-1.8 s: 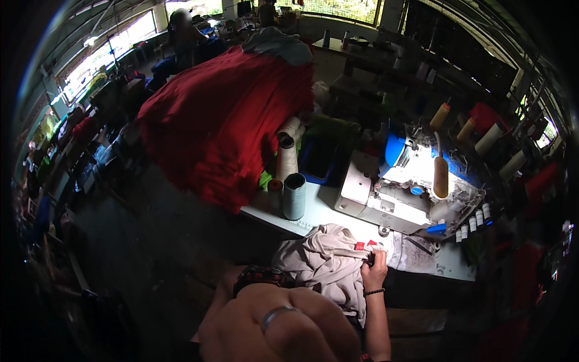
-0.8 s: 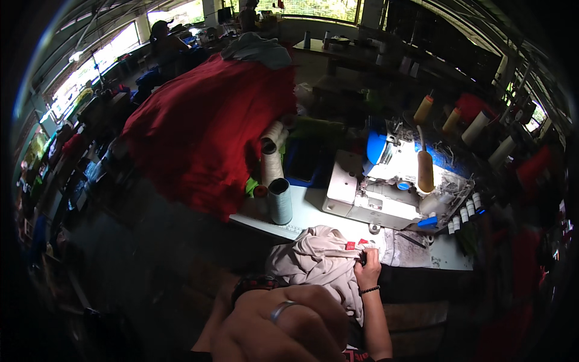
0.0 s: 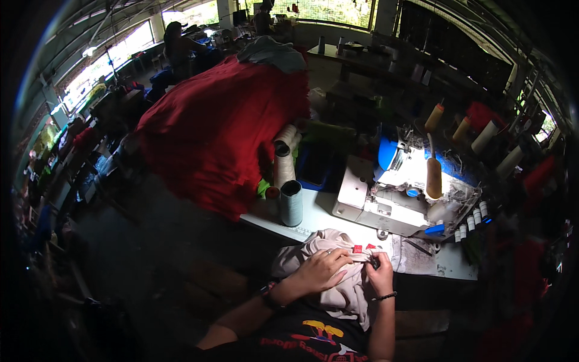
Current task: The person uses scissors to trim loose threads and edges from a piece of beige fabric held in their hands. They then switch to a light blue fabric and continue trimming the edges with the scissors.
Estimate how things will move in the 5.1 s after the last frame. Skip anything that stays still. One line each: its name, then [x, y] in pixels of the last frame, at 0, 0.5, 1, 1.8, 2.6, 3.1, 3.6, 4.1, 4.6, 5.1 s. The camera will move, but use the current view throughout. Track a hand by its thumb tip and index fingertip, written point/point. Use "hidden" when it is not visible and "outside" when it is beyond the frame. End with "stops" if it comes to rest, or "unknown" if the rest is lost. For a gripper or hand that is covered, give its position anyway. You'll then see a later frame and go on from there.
beige fabric garment bundle: [335, 276] [329, 279] [328, 274] [355, 276] [370, 295] [334, 275] [334, 276] [335, 277] stops
black thread snips (small scissors): [374, 262] [344, 262] [343, 262] hidden hidden [365, 255] [363, 260] [372, 261] [366, 265] [365, 266]
left hand: [346, 272]/[350, 261] [330, 259]/[334, 252] [319, 253]/[323, 249] [337, 302]/[343, 297] [346, 292]/[359, 278] [320, 254]/[325, 249] [328, 257]/[333, 251] [325, 245]/[334, 239] [335, 251]/[341, 245] [348, 252]/[349, 246]
right hand: [369, 263]/[374, 258] [338, 264]/[344, 253] [337, 264]/[343, 254] [393, 311]/[399, 302] [446, 291]/[447, 277] [368, 260]/[368, 246] [365, 264]/[367, 248] [373, 264]/[376, 254] [366, 267]/[369, 256] [364, 268]/[367, 257]

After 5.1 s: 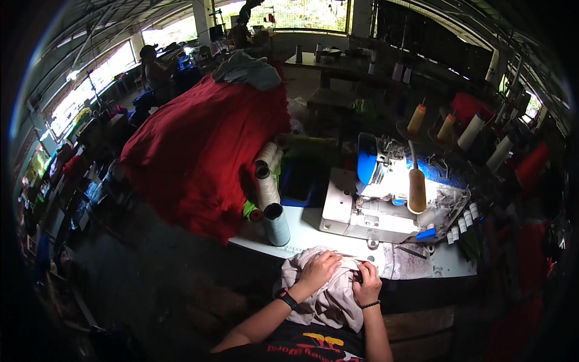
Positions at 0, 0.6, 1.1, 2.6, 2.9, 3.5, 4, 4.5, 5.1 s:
black thread snips (small scissors): [358, 276] [359, 274] [358, 273] [373, 269] [359, 279] [374, 274] [379, 268] [370, 273] [369, 275]
left hand: [340, 265]/[340, 259] [342, 258]/[340, 256] [333, 259]/[331, 258] [304, 260]/[305, 257] [294, 267]/[298, 265] [333, 262]/[336, 255] [336, 245]/[342, 249] [343, 262]/[343, 255] [224, 270]/[220, 272]
right hand: [357, 278]/[359, 267] [360, 276]/[362, 265] [358, 277]/[360, 265] [371, 270]/[374, 258] [363, 282]/[362, 271] [366, 269]/[372, 264] [373, 266]/[369, 271] [356, 274]/[351, 271] [360, 276]/[354, 274]

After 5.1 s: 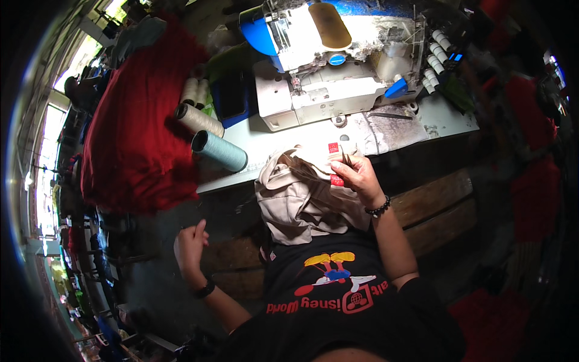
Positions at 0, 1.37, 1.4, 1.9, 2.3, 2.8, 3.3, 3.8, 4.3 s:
beige fabric garment bundle: [306, 195] [309, 193] [310, 191] [317, 194] [322, 191] [302, 198] [295, 199] [316, 186] [307, 197]
black thread snips (small scissors): [346, 159] [359, 157] [362, 156] [360, 166] [358, 168] [321, 157] [374, 136] [365, 128] [307, 163]
left hand: [204, 227]/[204, 231] [177, 274]/[170, 266] [177, 270]/[170, 261] [309, 184]/[308, 174] [320, 167]/[314, 154] [251, 164]/[266, 165] [222, 181]/[218, 189] [272, 167]/[263, 157] [287, 166]/[277, 156]
right hand: [335, 165]/[328, 165] [345, 157]/[340, 157] [347, 157]/[341, 156] [353, 151]/[347, 139] [350, 155]/[345, 141] [298, 166]/[297, 157] [349, 149]/[342, 147] [352, 134]/[352, 129] [307, 162]/[299, 152]

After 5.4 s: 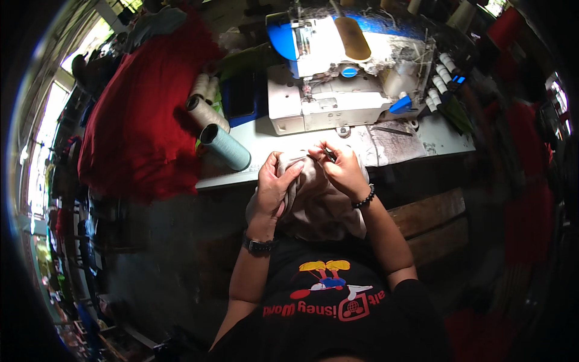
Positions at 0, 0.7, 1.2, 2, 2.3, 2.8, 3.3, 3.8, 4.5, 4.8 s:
beige fabric garment bundle: [310, 197] [318, 198] [322, 201] [322, 202] [321, 201] [319, 198] [317, 192] [325, 193] [315, 196] [312, 199]
black thread snips (small scissors): [327, 154] [328, 156] [323, 156] [323, 159] [319, 160] [327, 156] [335, 148] [342, 140] [324, 155] [321, 159]
left hand: [300, 163]/[293, 154] [296, 161]/[291, 150] [308, 165]/[299, 153] [309, 166]/[301, 154] [309, 166]/[301, 154] [308, 166]/[299, 153] [270, 156]/[264, 146] [290, 156]/[284, 132] [294, 161]/[285, 146] [297, 163]/[289, 151]
right hand: [318, 154]/[312, 144] [319, 162]/[319, 144] [318, 165]/[322, 144] [319, 166]/[324, 145] [317, 168]/[321, 147] [318, 164]/[317, 144] [327, 154]/[326, 153] [330, 150]/[334, 149] [315, 158]/[311, 143] [323, 153]/[319, 147]

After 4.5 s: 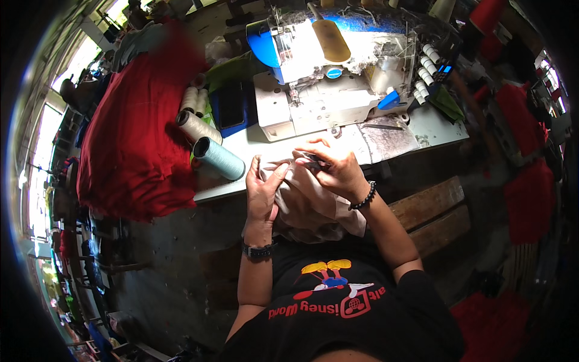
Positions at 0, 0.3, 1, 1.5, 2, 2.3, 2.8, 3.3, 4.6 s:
black thread snips (small scissors): [314, 159] [312, 164] [306, 173] [330, 146] [318, 163] [315, 161] [319, 162] [312, 163] [331, 189]
left hand: [286, 168]/[276, 154] [289, 170]/[280, 159] [294, 168]/[284, 160] [298, 169]/[288, 158] [296, 167]/[285, 157] [297, 169]/[287, 158] [297, 169]/[286, 158] [299, 170]/[288, 158] [262, 202]/[263, 205]
right hand: [306, 163]/[300, 149] [313, 157]/[309, 152] [311, 172]/[304, 159] [313, 151]/[312, 158] [316, 171]/[309, 142] [313, 172]/[306, 138] [313, 170]/[310, 137] [311, 168]/[305, 140] [335, 184]/[333, 177]

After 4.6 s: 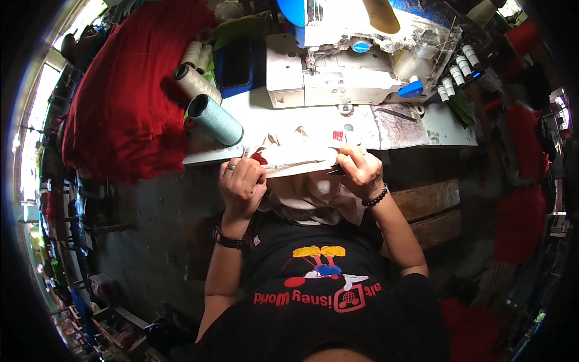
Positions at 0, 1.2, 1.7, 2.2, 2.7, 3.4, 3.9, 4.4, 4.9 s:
beige fabric garment bundle: [306, 176] [319, 183] [319, 180] [310, 175] [309, 176] [320, 175] [318, 177] [304, 198] [120, 287]
black thread snips (small scissors): [336, 169] [350, 239] [345, 225] [336, 192] [361, 149] [358, 145] [430, 169] [374, 186] hidden
left hand: [258, 174]/[259, 177] [288, 193]/[288, 178] [301, 146]/[298, 139] [284, 137]/[282, 138] [208, 198]/[204, 179] [297, 158]/[298, 142] [297, 156]/[299, 142] [310, 214]/[310, 190] [136, 313]/[126, 305]
right hand: [340, 165]/[340, 158] [351, 235]/[348, 226] [339, 218]/[338, 208] [337, 196]/[332, 179] [363, 153]/[362, 141] [361, 148]/[359, 137] [422, 162]/[426, 158] [352, 190]/[348, 189] [279, 209]/[258, 201]

